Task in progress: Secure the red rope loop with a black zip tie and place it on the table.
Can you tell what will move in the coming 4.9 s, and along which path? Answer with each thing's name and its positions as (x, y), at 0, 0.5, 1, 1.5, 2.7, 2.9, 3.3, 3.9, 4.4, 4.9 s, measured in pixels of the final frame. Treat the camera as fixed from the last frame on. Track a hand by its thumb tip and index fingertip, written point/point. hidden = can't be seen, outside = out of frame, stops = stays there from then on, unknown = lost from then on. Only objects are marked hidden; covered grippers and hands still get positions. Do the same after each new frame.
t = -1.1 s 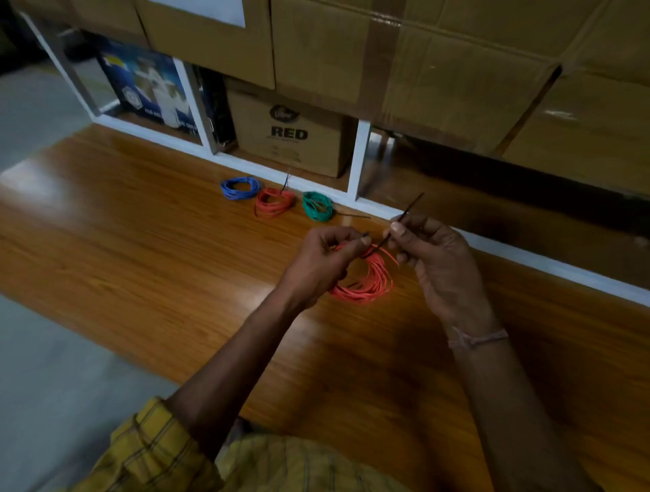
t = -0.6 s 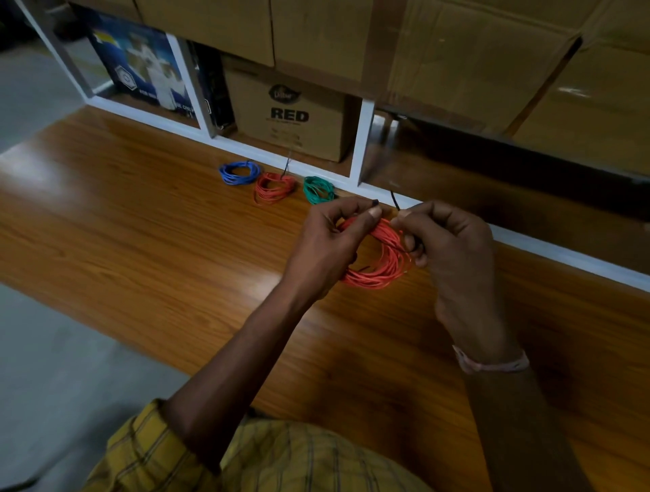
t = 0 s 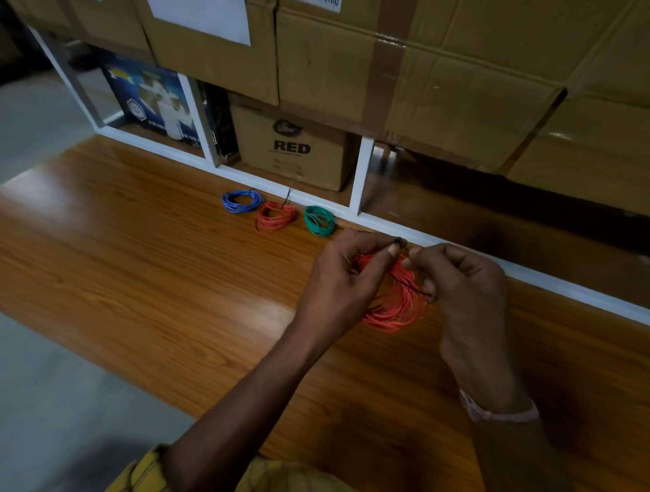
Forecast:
large red rope coil: (391, 294) (389, 294) (388, 294) (388, 296) (380, 294) (378, 296) (374, 306) (365, 312) stops
black zip tie: (409, 274) (410, 278) (409, 279) (409, 282) (398, 267) (399, 266) (398, 272) (386, 266) (379, 258) (391, 248)
left hand: (388, 250)/(396, 240) (392, 251)/(398, 240) (390, 252)/(398, 242) (392, 251)/(397, 247) (386, 255)/(392, 241) (385, 259)/(393, 245) (387, 271)/(394, 257) (380, 264)/(378, 278) (370, 277)/(374, 287) (369, 274)/(373, 281)
right hand: (415, 251)/(407, 263) (416, 251)/(409, 262) (417, 253)/(409, 266) (417, 249)/(408, 263) (409, 262)/(404, 272) (418, 254)/(413, 264) (400, 248)/(402, 251) (395, 249)/(398, 250) (390, 241)/(391, 237) (393, 239)/(392, 241)

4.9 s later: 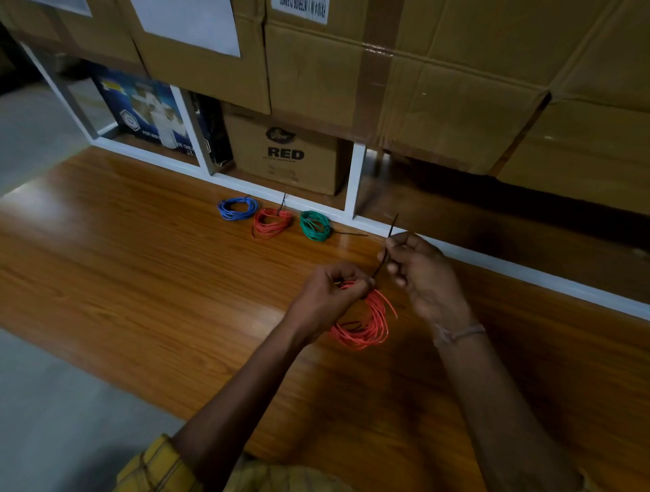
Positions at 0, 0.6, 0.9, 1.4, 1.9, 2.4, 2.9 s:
large red rope coil: (361, 318) (350, 286) (358, 254) (354, 234) (333, 227) (320, 224) (334, 233)
black zip tie: (385, 254) (373, 260) (382, 254) (375, 245) (368, 236) (350, 232) (364, 243)
green rope coil: (316, 225) (316, 225) (316, 225) (315, 223) (303, 223) (292, 220) (308, 226)
left hand: (364, 280)/(368, 286) (356, 260)/(355, 266) (361, 227)/(357, 238) (315, 254)/(310, 229) (294, 249)/(301, 223) (255, 224)/(256, 198) (267, 231)/(271, 207)
right hand: (387, 244)/(386, 247) (385, 240)/(379, 249) (369, 251)/(372, 250) (353, 252)/(370, 232) (312, 252)/(330, 223) (280, 237)/(294, 220) (291, 248)/(312, 226)

